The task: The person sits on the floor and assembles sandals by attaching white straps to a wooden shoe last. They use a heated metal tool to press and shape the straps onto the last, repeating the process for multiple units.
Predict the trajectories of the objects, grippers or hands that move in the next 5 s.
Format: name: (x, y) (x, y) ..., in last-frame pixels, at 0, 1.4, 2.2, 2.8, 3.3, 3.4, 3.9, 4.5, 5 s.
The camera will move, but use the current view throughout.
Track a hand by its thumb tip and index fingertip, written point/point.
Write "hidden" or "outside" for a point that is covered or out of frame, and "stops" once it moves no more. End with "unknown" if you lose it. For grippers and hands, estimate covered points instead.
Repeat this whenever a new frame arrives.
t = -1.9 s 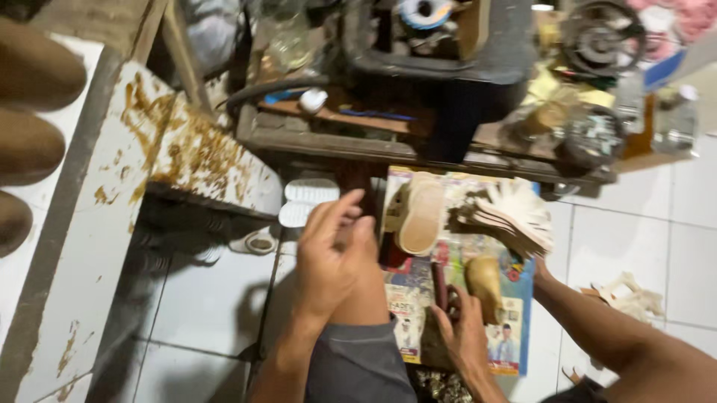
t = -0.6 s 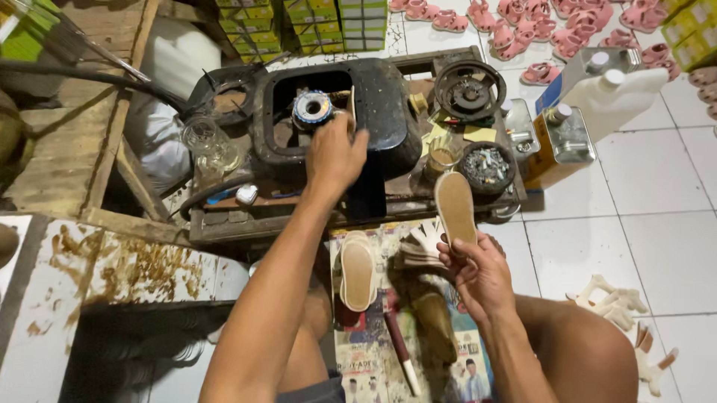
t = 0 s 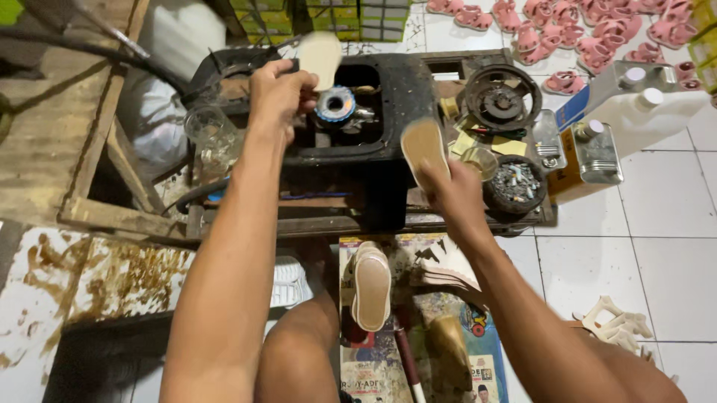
wooden shoe last: (450, 349) (449, 341) outside outside (439, 401) (454, 400) (466, 296) (479, 311) outside
tan insole with cream rim: (426, 154) (378, 120) stops
tan insole with cream rim: (318, 62) (375, 342) outside outside (425, 382) hidden hidden hidden outside
white multi-strap sandal upper: (450, 263) (450, 263) (450, 263) (450, 263) (450, 263) (450, 263) (457, 250) (548, 331) outside
left hand: (318, 76)/(304, 59) (370, 360)/(355, 321) outside outside outside/(418, 351) outside/(436, 348) (488, 324)/(454, 261) (498, 354)/(453, 271) outside/(502, 395)
right hand: (425, 167)/(423, 170) (453, 356)/(464, 357) outside outside (470, 356)/(474, 327) (460, 311)/(469, 290) (459, 263)/(454, 256) (553, 371)/(549, 343) outside

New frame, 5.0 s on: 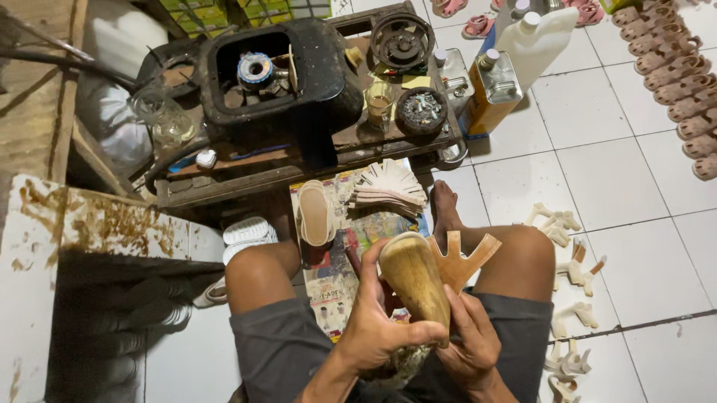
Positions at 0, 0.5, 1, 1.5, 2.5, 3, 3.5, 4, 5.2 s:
wooden shoe last: (416, 283) (375, 306) outside outside outside outside outside outside outside
white multi-strap sandal upper: (459, 263) (430, 261) (384, 358) outside outside outside outside outside outside
left hand: (436, 333)/(396, 240) (390, 327)/(366, 265) outside/(380, 333) outside/(394, 386) outside outside outside outside outside
right hand: (425, 318)/(450, 287) (441, 298)/(443, 273) (388, 374)/(409, 308) outside outside outside outside outside outside

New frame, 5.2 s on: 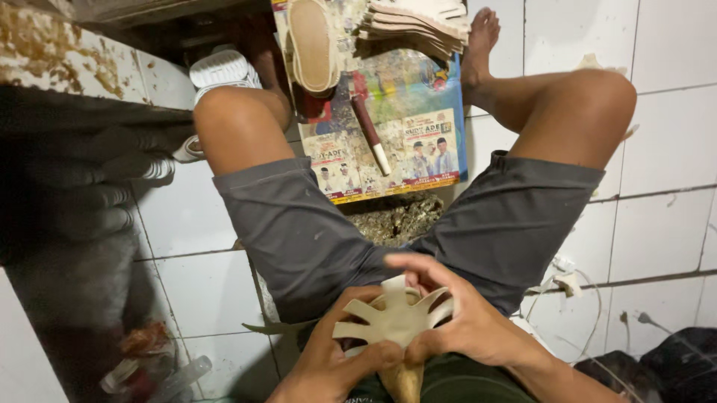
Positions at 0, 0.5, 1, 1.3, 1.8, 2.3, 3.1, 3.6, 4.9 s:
wooden shoe last: (401, 360) (384, 367) (403, 367) (401, 360) (405, 358) (403, 359) (406, 361) (392, 365) (354, 369)
white multi-strap sandal upper: (397, 321) (365, 339) (406, 323) (401, 319) (404, 318) (405, 318) (406, 320) (376, 337) (342, 370)
left hand: (392, 352)/(389, 301) (356, 368)/(356, 308) (400, 354)/(392, 301) (396, 345)/(389, 296) (401, 352)/(396, 295) (395, 345)/(394, 295) (402, 354)/(395, 299) (372, 369)/(368, 307) (315, 365)/(316, 326)
right hand: (418, 354)/(392, 283) (405, 342)/(402, 335) (429, 361)/(424, 259) (414, 343)/(395, 318) (413, 344)/(395, 319) (413, 349)/(397, 318) (417, 347)/(396, 317) (409, 357)/(397, 316) (390, 354)/(381, 351)

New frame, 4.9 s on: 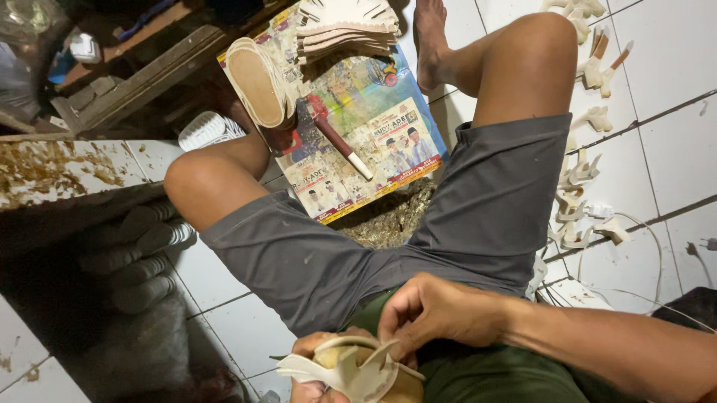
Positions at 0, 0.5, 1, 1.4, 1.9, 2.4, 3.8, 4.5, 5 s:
wooden shoe last: (370, 375) (364, 377) (409, 348) (436, 340) (428, 330) (386, 321) (452, 349) (399, 352) (404, 361)
tan insole with cream rim: (364, 353) (370, 360) hidden hidden hidden hidden (455, 315) hidden hidden
white multi-strap sandal upper: (354, 378) (392, 378) (399, 315) (443, 309) (425, 277) (376, 283) (456, 361) (397, 328) (405, 339)
left hand: (329, 380)/(326, 342) (347, 345)/(349, 307) (398, 349)/(392, 293) (422, 340)/(401, 321) (385, 300)/(393, 294) (348, 293)/(363, 270) (407, 363)/(460, 238) (396, 341)/(383, 304) (409, 358)/(397, 315)
right hand: (393, 353)/(388, 351) (399, 365)/(349, 347) (419, 346)/(386, 303) (470, 318)/(443, 286) (440, 287)/(419, 247) (379, 297)/(365, 265) (495, 359)/(440, 305) (396, 320)/(362, 282) (396, 291)/(408, 290)

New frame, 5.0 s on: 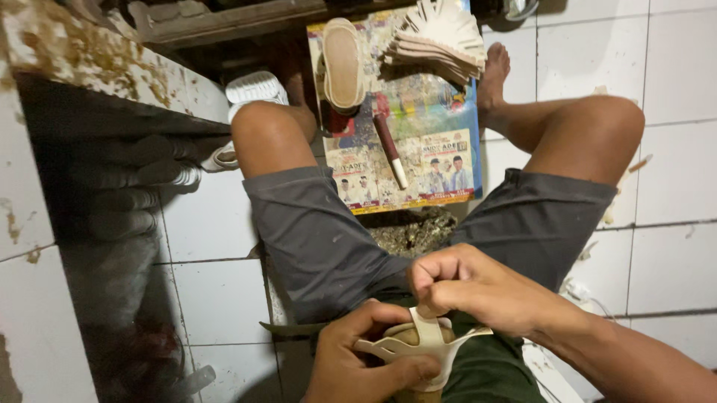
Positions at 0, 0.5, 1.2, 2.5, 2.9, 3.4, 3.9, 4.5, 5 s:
wooden shoe last: (418, 372) (417, 365) (425, 368) (407, 363) (396, 369) (401, 374) (405, 359) (408, 364) (414, 375)
white multi-strap sandal upper: (426, 351) (422, 347) (434, 367) (409, 360) (386, 359) (401, 381) (403, 349) (407, 353) (420, 377)
left hand: (427, 370)/(418, 327) (417, 369)/(414, 325) (435, 386)/(421, 331) (405, 375)/(404, 326) (367, 368)/(365, 322) (387, 394)/(384, 344) (393, 359)/(393, 320) (398, 365)/(397, 326) (418, 390)/(415, 339)
right hand: (430, 304)/(442, 307) (442, 310)/(434, 287) (469, 362)/(450, 336) (480, 337)/(421, 300) (413, 328)/(410, 323) (416, 349)/(369, 283) (450, 335)/(416, 294) (429, 307)/(428, 315) (434, 358)/(416, 325)

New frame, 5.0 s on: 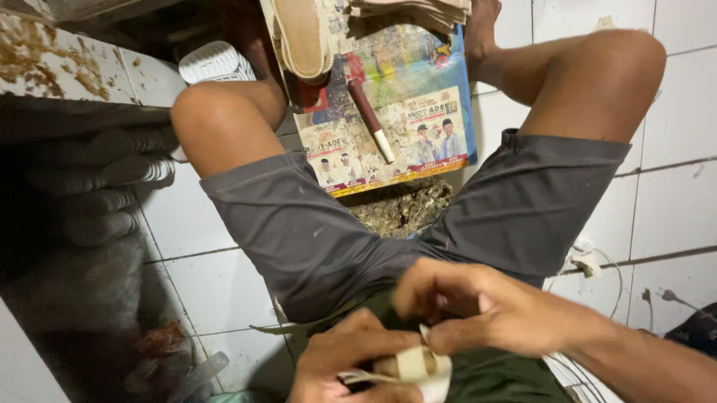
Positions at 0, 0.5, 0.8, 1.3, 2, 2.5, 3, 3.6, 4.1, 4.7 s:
wooden shoe last: (410, 376) (421, 353) (437, 352) (445, 365) (436, 360) (434, 375) (419, 334) (450, 182) (474, 172) (420, 131)
tan insole with cream rim: hidden hidden hidden hidden hidden hidden hidden (425, 183) (471, 169) hidden
white multi-strap sandal upper: (417, 378) (420, 341) (437, 339) (450, 370) (436, 357) (436, 377) (417, 311) (434, 147) (468, 128) (429, 99)
left hand: (415, 392)/(409, 336) (412, 363)/(389, 276) (419, 376)/(398, 333) (406, 350)/(448, 281) (396, 358)/(390, 347) (422, 355)/(446, 302) (405, 334)/(402, 306) (423, 232)/(404, 158) (403, 196)/(405, 159) (424, 133)/(396, 111)
right hand: (431, 358)/(409, 320) (453, 338)/(431, 246) (459, 351)/(438, 298) (490, 374)/(456, 322) (461, 375)/(439, 251) (470, 382)/(460, 257) (432, 325)/(424, 238) (492, 185)/(441, 160) (488, 168)/(440, 172) (423, 197)/(432, 156)

